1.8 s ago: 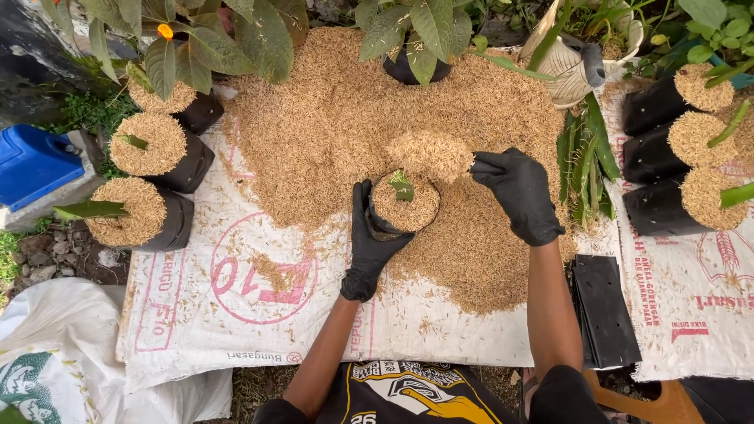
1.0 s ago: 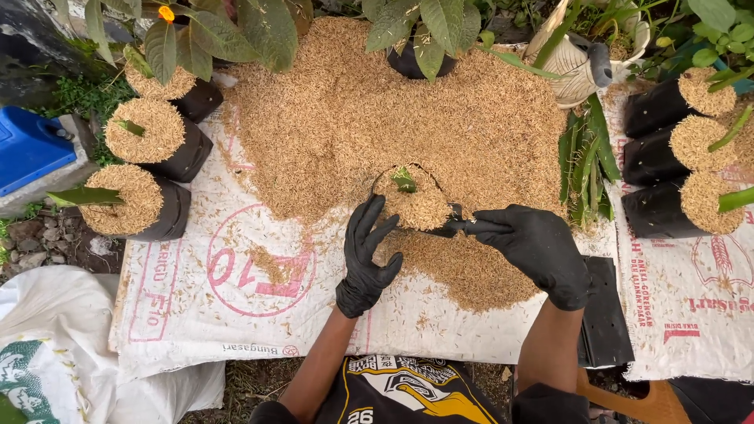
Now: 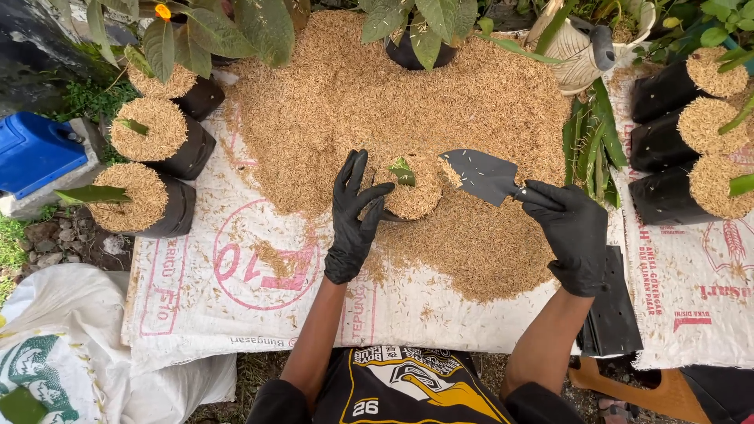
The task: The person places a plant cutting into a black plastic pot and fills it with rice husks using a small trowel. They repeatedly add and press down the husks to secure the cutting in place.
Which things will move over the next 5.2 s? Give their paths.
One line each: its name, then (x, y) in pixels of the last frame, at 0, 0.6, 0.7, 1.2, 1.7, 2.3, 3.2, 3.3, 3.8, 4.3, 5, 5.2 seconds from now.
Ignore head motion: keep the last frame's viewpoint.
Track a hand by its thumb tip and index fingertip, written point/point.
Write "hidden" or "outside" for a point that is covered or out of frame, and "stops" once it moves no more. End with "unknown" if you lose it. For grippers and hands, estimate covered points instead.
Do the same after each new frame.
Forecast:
small dark garden trowel: (495, 181) (461, 162) (465, 157) (506, 176) (505, 169) (487, 157) (476, 226) (471, 233) (488, 234) (502, 231) (459, 184) (443, 194)
left hand: (382, 198)/(394, 184) (386, 178)/(396, 157) (391, 179)/(401, 164) (403, 189)/(403, 175) (386, 179)/(394, 168) (402, 164)/(401, 138) (400, 159)/(402, 143) (398, 161)/(401, 145) (390, 176)/(372, 141) (410, 192)/(376, 148) (401, 146)/(407, 125) (424, 155)/(429, 138)
right hand: (520, 210)/(521, 185) (504, 174)/(507, 159) (500, 168)/(508, 155) (455, 164)/(456, 150) (451, 154)/(457, 142) (445, 142)/(456, 130) (423, 195)/(439, 183) (418, 194)/(434, 182) (430, 202)/(448, 191) (437, 200)/(450, 188) (455, 219)/(471, 221) (446, 229)/(461, 219)

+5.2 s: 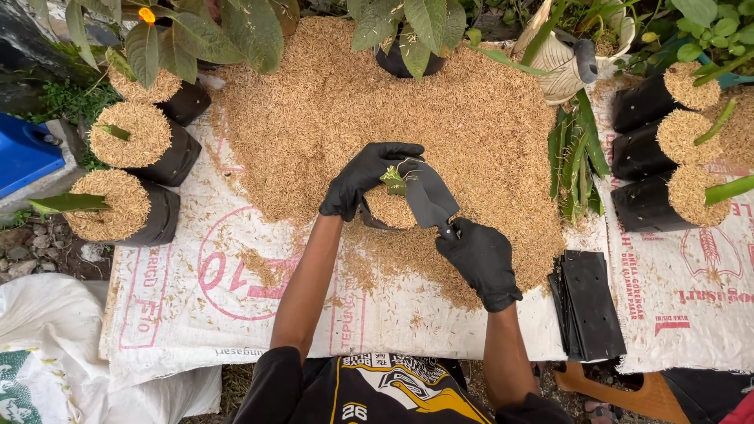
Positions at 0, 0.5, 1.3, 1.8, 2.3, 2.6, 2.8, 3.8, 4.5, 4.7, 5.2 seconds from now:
small dark garden trowel: (434, 204) (430, 198) (426, 239) (421, 237) (472, 173) (414, 140) (394, 149) (419, 167) (428, 181) (425, 189) (440, 208)
left hand: (415, 165)/(420, 148) (416, 169)/(421, 150) (379, 179)/(352, 138) (400, 203)/(352, 150) (382, 203)/(366, 169) (372, 187)/(364, 160) (382, 179)/(373, 156) (401, 161)/(401, 151) (416, 170)/(418, 156) (418, 173)/(417, 159) (388, 148)/(398, 128)
right hand: (437, 239)/(451, 228) (425, 231)/(423, 191) (430, 275)/(420, 234) (423, 273)/(415, 231) (482, 199)/(481, 147) (420, 148)/(418, 118) (408, 152)/(400, 128) (437, 194)/(419, 168) (431, 216)/(429, 181) (423, 225)/(422, 189) (438, 249)/(437, 210)

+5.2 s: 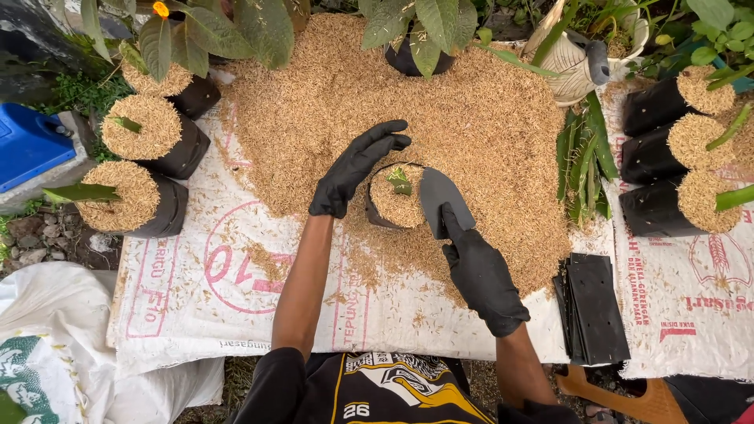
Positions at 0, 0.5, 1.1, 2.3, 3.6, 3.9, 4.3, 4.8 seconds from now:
small dark garden trowel: (448, 208) (392, 221) (429, 241) (461, 170) (491, 144) (471, 145) (424, 140) (445, 134)
left hand: (397, 147)/(408, 127) (377, 183)/(377, 146) (394, 183)/(392, 150) (409, 238)/(375, 167) (404, 238)/(371, 164) (407, 237)/(371, 163) (408, 233)/(370, 166) (409, 227)/(367, 161)
right hand: (445, 249)/(445, 210) (389, 254)/(387, 219) (431, 277)/(425, 243) (485, 174)/(476, 159) (501, 158)/(513, 133) (483, 158)/(485, 139) (427, 150)/(428, 140) (454, 154)/(459, 139)

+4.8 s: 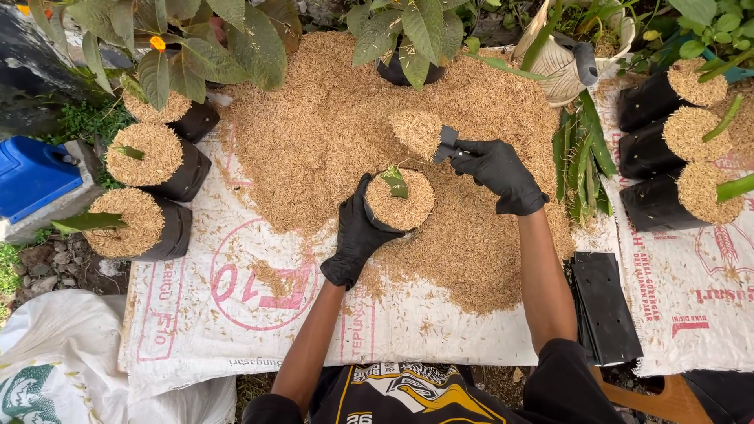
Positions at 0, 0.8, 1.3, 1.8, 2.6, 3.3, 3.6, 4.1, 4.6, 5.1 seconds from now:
small dark garden trowel: (439, 143) (456, 188) (438, 227) (446, 184) (467, 205) (457, 187) (436, 182) (421, 175) (447, 214) (437, 237)
left hand: (410, 237)/(365, 174) (379, 221)/(379, 207) (381, 238)/(378, 213) (370, 212)/(370, 184) (378, 224)/(384, 203) (393, 206)/(388, 185) (394, 197)/(394, 172) (384, 185)/(381, 147) (400, 198)/(400, 187) (392, 196)/(396, 185)
right hand: (449, 161)/(454, 147) (473, 207)/(478, 185) (459, 246)/(459, 228) (474, 201)/(473, 169) (491, 226)/(488, 203) (474, 205)/(480, 187) (455, 202)/(457, 182) (445, 206)/(436, 166) (468, 243)/(445, 214) (465, 273)/(444, 240)

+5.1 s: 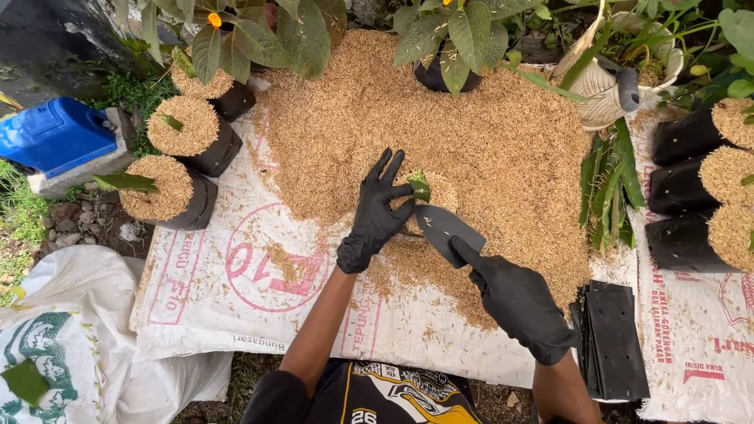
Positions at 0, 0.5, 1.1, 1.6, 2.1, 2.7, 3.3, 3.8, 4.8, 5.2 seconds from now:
small dark garden trowel: (455, 240) (453, 237) (461, 196) (475, 190) (458, 210) (426, 224) (445, 237) (438, 162) (450, 175) (452, 181)
left hand: (415, 195)/(420, 184) (423, 204)/(422, 185) (417, 183)/(416, 155) (417, 168)/(427, 159) (421, 170)/(425, 158) (411, 206)/(390, 162) (409, 204)/(399, 172) (395, 191)/(379, 155) (441, 173)/(442, 155) (432, 164)/(435, 155)
right hand: (478, 279)/(462, 244) (470, 277)/(460, 254) (481, 229)/(465, 196) (485, 232)/(475, 195) (457, 256)/(457, 219) (447, 255)/(429, 220) (465, 266)/(455, 231) (466, 180)/(452, 136) (464, 210)/(461, 178) (463, 216)/(459, 188)

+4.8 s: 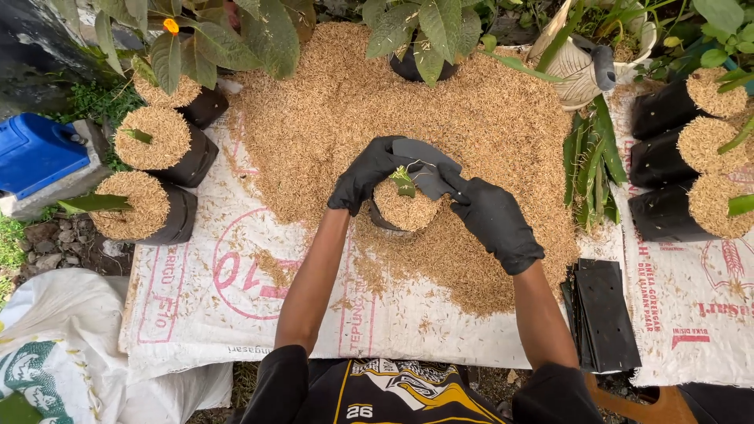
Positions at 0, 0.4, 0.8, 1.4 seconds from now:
small dark garden trowel: (435, 170) (437, 175) (472, 205) (443, 225)
left hand: (425, 168)/(425, 150) (415, 159)/(418, 150) (405, 156)/(410, 139) (406, 194)/(406, 181)
right hand: (451, 204)/(445, 172) (451, 210)/(444, 181) (478, 249)/(473, 211) (454, 268)/(443, 234)

